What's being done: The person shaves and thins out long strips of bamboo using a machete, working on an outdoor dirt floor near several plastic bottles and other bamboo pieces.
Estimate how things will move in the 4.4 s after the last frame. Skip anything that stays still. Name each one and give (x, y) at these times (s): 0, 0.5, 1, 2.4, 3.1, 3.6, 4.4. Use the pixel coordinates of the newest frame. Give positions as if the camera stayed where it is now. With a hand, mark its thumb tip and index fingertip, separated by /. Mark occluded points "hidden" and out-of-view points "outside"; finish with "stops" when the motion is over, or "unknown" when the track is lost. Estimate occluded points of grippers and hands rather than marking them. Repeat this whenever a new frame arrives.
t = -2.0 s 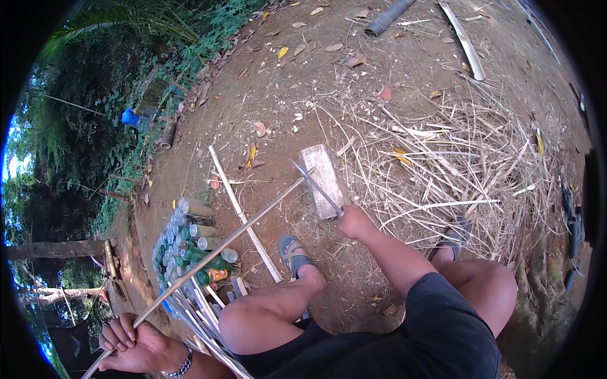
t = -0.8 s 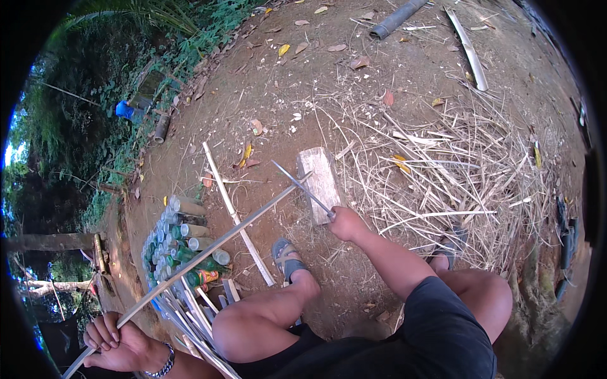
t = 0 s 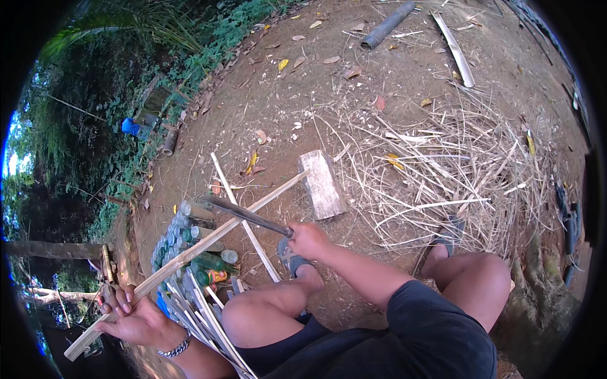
machete with orange handle: (256, 220) (208, 231) (233, 223) (265, 204) (285, 189) (327, 178) (362, 206)
pale shaved bamboo strip: (190, 253) (193, 254) (191, 264) (214, 243) (212, 240) (211, 237) (208, 263)
left hand: (95, 324)/(110, 309) (102, 335)/(116, 317) (104, 342)/(121, 322) (95, 331)/(119, 322) (93, 327)/(116, 317) (90, 319)/(112, 307) (160, 302)/(165, 286)
right hand: (292, 241)/(291, 233) (261, 254)/(258, 245) (284, 245)/(285, 238) (310, 221)/(308, 216) (320, 215)/(320, 212) (340, 202)/(341, 201) (357, 235)/(359, 236)

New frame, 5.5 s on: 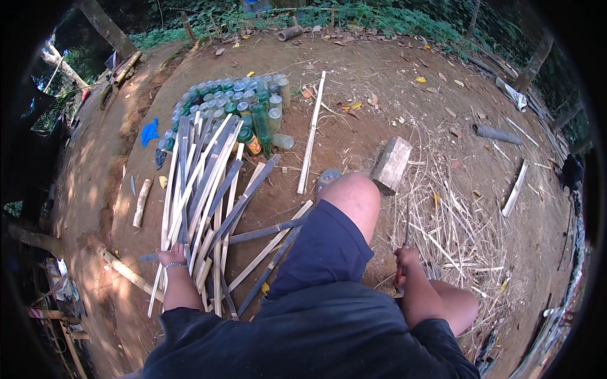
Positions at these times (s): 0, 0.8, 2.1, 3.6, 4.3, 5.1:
machete with orange handle: (407, 232) (410, 255) hidden hidden hidden (396, 243)
bamboo strip with dark grey skin: (312, 131) (306, 131) (320, 130) (318, 132) (318, 132) (381, 153)
left hand: (163, 246)/(173, 246) (300, 194)/(298, 199) (319, 171)/(325, 168) (321, 171)/(324, 175) (321, 169)/(327, 177) (317, 185)/(309, 191)
right hand: (401, 250)/(398, 255) (402, 277)/(403, 280) (405, 283)/(407, 281) (393, 284)/(395, 285) (390, 280)/(394, 283) (390, 265)/(397, 266)

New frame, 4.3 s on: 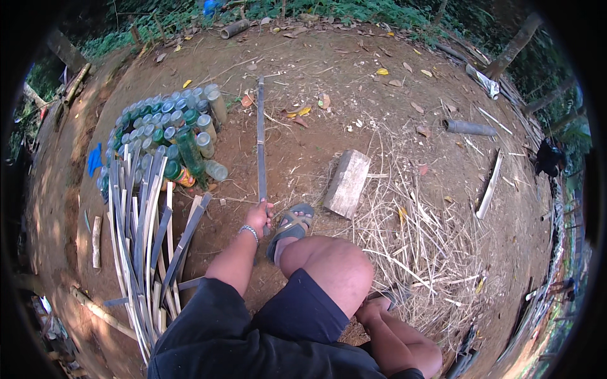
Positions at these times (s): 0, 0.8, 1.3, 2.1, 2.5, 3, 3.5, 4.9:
machete with orange handle: hidden (358, 274) (443, 170) (517, 147) (360, 210) (361, 212) (496, 133) (362, 196)
bamboo strip with dark grey skin: (261, 150) (338, 172) (340, 185) (338, 187) (338, 195) (341, 194) (336, 190) (333, 196)
left hand: (264, 200)/(272, 207) (259, 223)/(252, 228) (253, 215)/(242, 218) (251, 217)/(240, 222) (250, 221)/(240, 224) (260, 222)/(245, 235) (253, 203)/(239, 206) (249, 218)/(236, 227)
right hand: (354, 309)/(359, 310) (352, 299)/(360, 296) (399, 205)/(411, 194) (524, 145)/(515, 146) (353, 241)/(356, 237) (360, 236)/(364, 234) (457, 139)/(461, 136) (367, 231)/(370, 229)

